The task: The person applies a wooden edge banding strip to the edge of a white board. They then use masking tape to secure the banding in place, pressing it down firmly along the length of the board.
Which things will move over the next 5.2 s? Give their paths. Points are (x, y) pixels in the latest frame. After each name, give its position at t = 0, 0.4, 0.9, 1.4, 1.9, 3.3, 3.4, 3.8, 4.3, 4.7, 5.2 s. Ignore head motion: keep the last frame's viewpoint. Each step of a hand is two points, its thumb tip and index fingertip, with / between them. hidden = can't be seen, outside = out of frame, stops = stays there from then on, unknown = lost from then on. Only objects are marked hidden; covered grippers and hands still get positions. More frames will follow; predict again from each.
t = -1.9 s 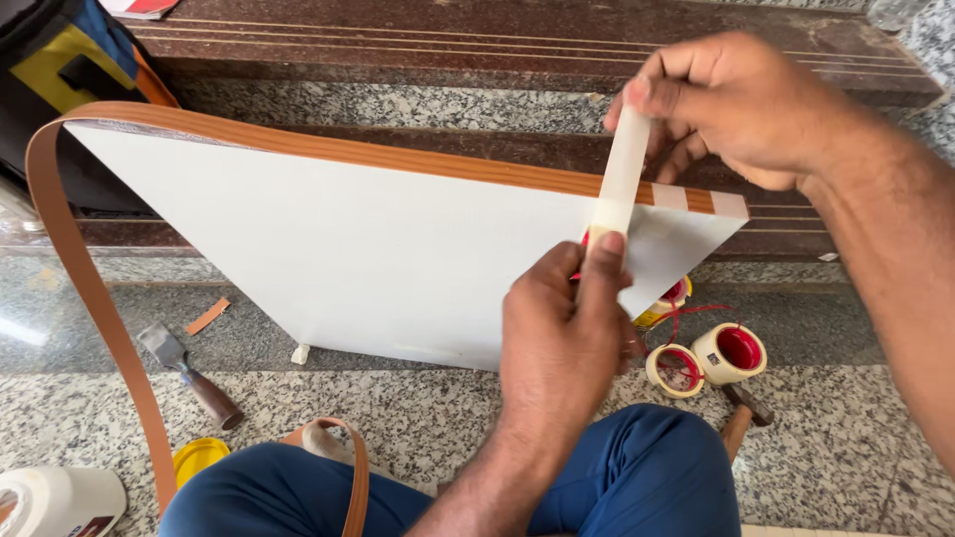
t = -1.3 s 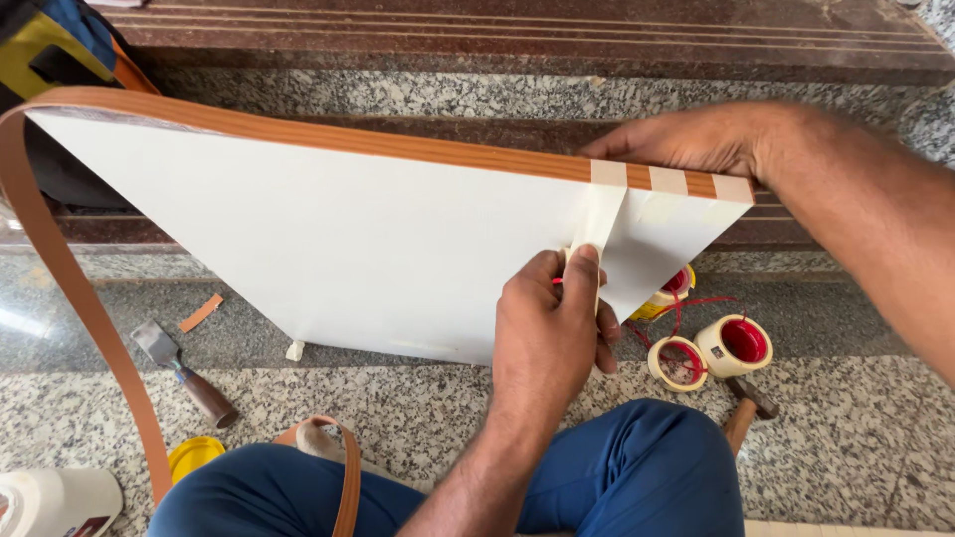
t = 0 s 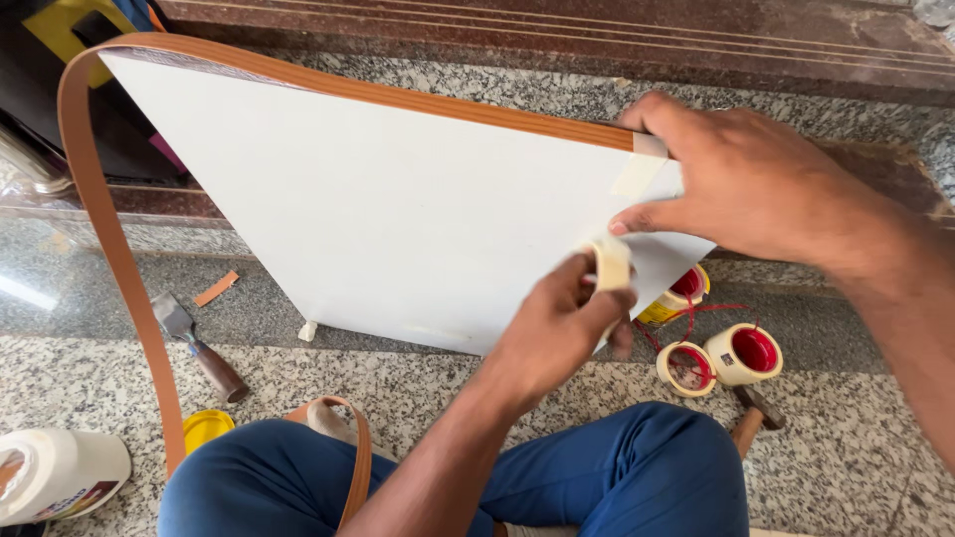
masking tape roll with red core: (607, 272) (616, 237) (559, 244) (557, 257) (556, 254) (508, 213) (508, 215) (506, 252) (499, 258) (512, 258) (482, 252)
left hand: (625, 285)/(633, 286) (629, 258)/(627, 260) (565, 225)/(577, 255) (558, 219)/(574, 276) (544, 216)/(574, 273) (506, 196)/(534, 223) (505, 202)/(532, 228) (504, 218)/(521, 270) (506, 225)/(523, 275) (502, 221)/(526, 273) (514, 287)/(518, 270)
right hand: (617, 223)/(634, 124) (619, 168)/(617, 173) (575, 117)/(582, 121) (546, 132)/(543, 141) (562, 201)/(602, 177) (510, 86)/(533, 77) (512, 87)/(537, 78) (529, 140)/(528, 180) (517, 143)/(512, 160) (506, 208)/(560, 174) (505, 215)/(499, 126)

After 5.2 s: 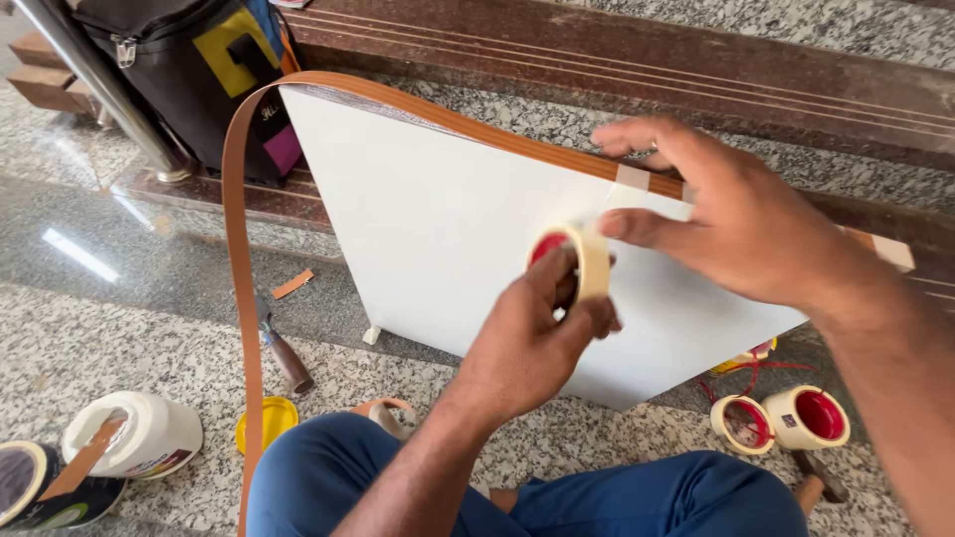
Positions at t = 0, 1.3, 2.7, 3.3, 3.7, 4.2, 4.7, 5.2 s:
masking tape roll with red core: (573, 268) (534, 271) (508, 255) (474, 211) (487, 244) (489, 247) (491, 243) (479, 292)
left hand: (601, 304)/(604, 290) (546, 233)/(556, 285) (541, 284)/(544, 270) (474, 189)/(491, 243) (488, 204)/(501, 257) (492, 207)/(502, 264) (484, 201)/(505, 256) (486, 260)/(510, 281)
right hand: (604, 237)/(602, 155) (562, 169)/(557, 180) (537, 211)/(541, 126) (508, 75)/(515, 99) (520, 148)/(517, 160) (486, 176)/(517, 173) (489, 187)/(530, 162) (499, 212)/(526, 140)

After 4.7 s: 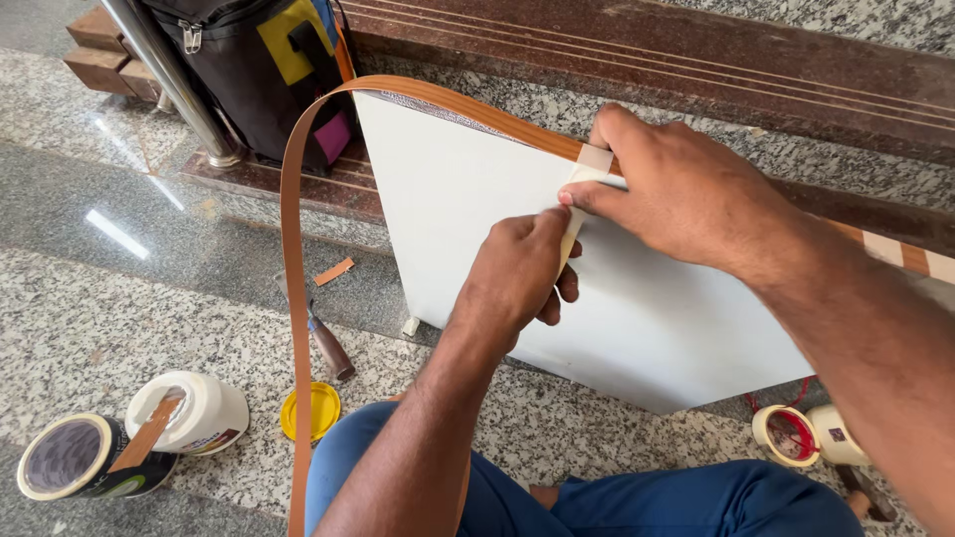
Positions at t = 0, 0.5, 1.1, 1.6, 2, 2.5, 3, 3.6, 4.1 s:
masking tape roll with red core: (566, 246) (546, 294) (492, 225) (499, 231) (502, 223) (504, 221) (523, 295) (446, 211) (439, 212)
left hand: (562, 205)/(578, 259) (557, 262)/(577, 284) (505, 196)/(515, 244) (508, 192)/(515, 254) (512, 190)/(520, 247) (514, 183)/(521, 246) (525, 261)/(547, 291) (447, 170)/(459, 214) (448, 170)/(460, 224)
right hand: (571, 191)/(611, 167) (576, 216)/(606, 144) (538, 82)/(555, 109) (531, 135)/(531, 150) (523, 122)/(553, 148) (511, 156)/(540, 166) (511, 193)/(555, 141) (510, 65)/(507, 77) (492, 131)/(494, 138)

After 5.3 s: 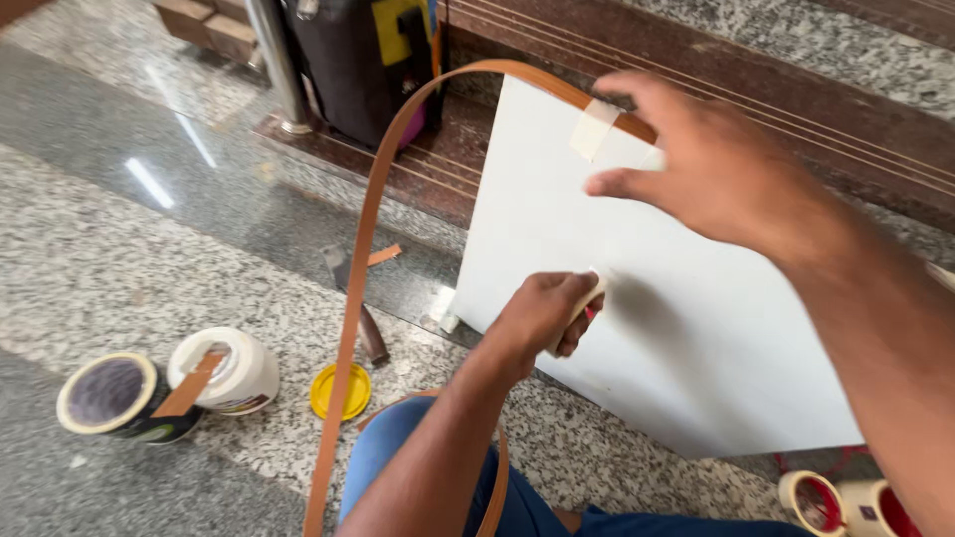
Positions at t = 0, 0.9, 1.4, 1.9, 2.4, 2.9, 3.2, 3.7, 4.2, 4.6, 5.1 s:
masking tape roll with red core: (577, 310) (582, 198) (581, 194) (575, 214) (578, 219) (580, 269) (597, 362) (584, 180) (557, 180) (529, 165) (514, 251)
left hand: (589, 279)/(593, 313) (618, 242)/(630, 218) (597, 184)/(589, 225) (585, 195)/(581, 247) (595, 187)/(586, 248) (590, 202)/(584, 240) (620, 316)/(615, 346) (606, 203)/(599, 223) (587, 199)/(571, 219) (542, 149)/(534, 193) (521, 258)/(515, 272)
right hand: (594, 182)/(619, 107) (644, 200)/(643, 165) (663, 87)/(650, 102) (633, 163)/(628, 183) (593, 166)/(639, 171) (586, 189)/(641, 173) (588, 190)/(641, 158) (598, 144)/(594, 130) (600, 95)/(594, 111) (590, 65)/(587, 86) (620, 100)/(622, 105)

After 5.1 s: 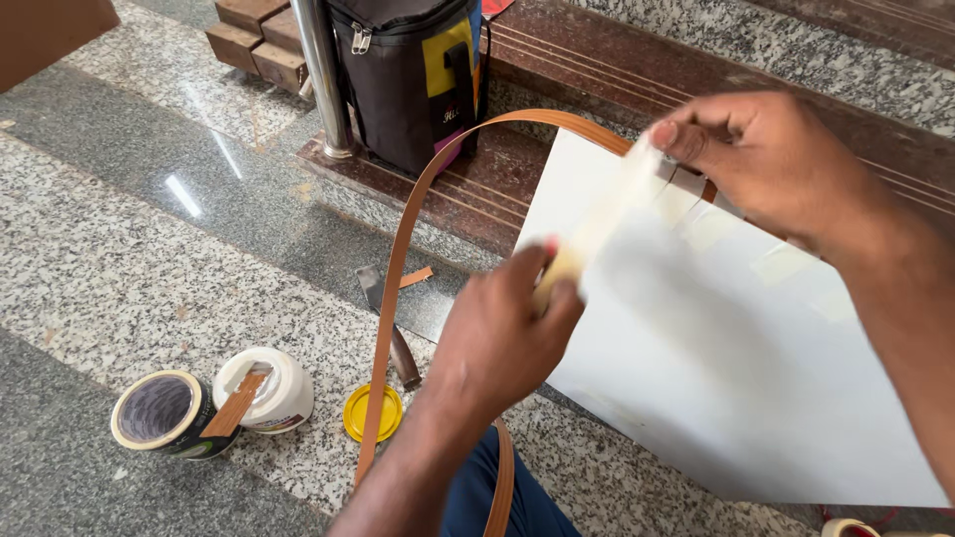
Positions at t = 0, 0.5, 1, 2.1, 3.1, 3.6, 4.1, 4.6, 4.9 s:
masking tape roll with red core: (555, 276) (596, 478) (614, 508) stops
wood-grain edge banding strip: (560, 118) (560, 118) (574, 116) (572, 113) (580, 104) (600, 90) (615, 85) (589, 96) (585, 111)
white board: (728, 352) (728, 352) (729, 341) (717, 337) (742, 354) (750, 366) (751, 372) (747, 366) (742, 358)
left hand: (559, 283)/(551, 295) (604, 469)/(582, 452) (570, 152)/(559, 86) (533, 148)/(542, 118) (518, 162)/(521, 135) (619, 118)/(567, 96) (620, 101)/(603, 105) (543, 90)/(552, 66) (496, 168)/(507, 153)
right hand: (661, 134)/(662, 138) (611, 207)/(596, 127) (607, 154)/(587, 119) (595, 145)/(596, 128) (597, 140)/(600, 131) (618, 138)/(621, 125) (626, 140)/(630, 121) (603, 148)/(612, 133) (593, 149)/(596, 87)

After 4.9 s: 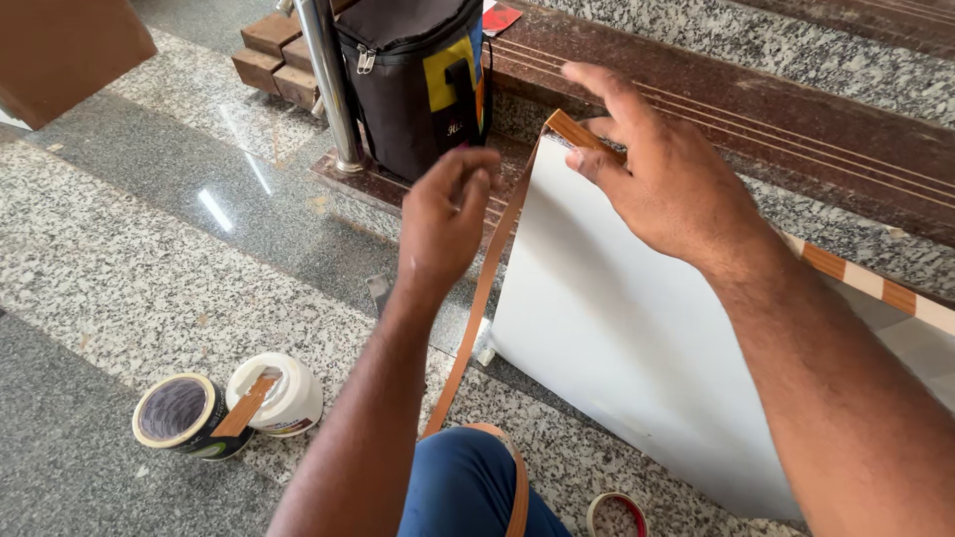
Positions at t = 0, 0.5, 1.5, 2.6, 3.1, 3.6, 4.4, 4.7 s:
masking tape roll with red core: (616, 519) (616, 519) (616, 519) (694, 373) (697, 343) (706, 350) (729, 362) (763, 368)
wood-grain edge banding strip: (557, 119) (552, 126) (698, 208) (685, 210) stops
white board: (709, 355) (711, 351) (860, 415) stops
left hand: (481, 176)/(493, 161) (542, 224)/(496, 163) (703, 310)/(681, 229) (706, 446)/(705, 375) (746, 403)/(756, 361) (751, 412)/(731, 378) (779, 432)/(720, 428) (840, 440)/(798, 423)
right hand: (563, 155)/(567, 96) (589, 201)/(611, 100) (898, 395)/outside (853, 306)/(793, 266) (778, 444)/(767, 311) (751, 391)/(747, 337) (793, 404)/(751, 303) (840, 267)/(801, 254)

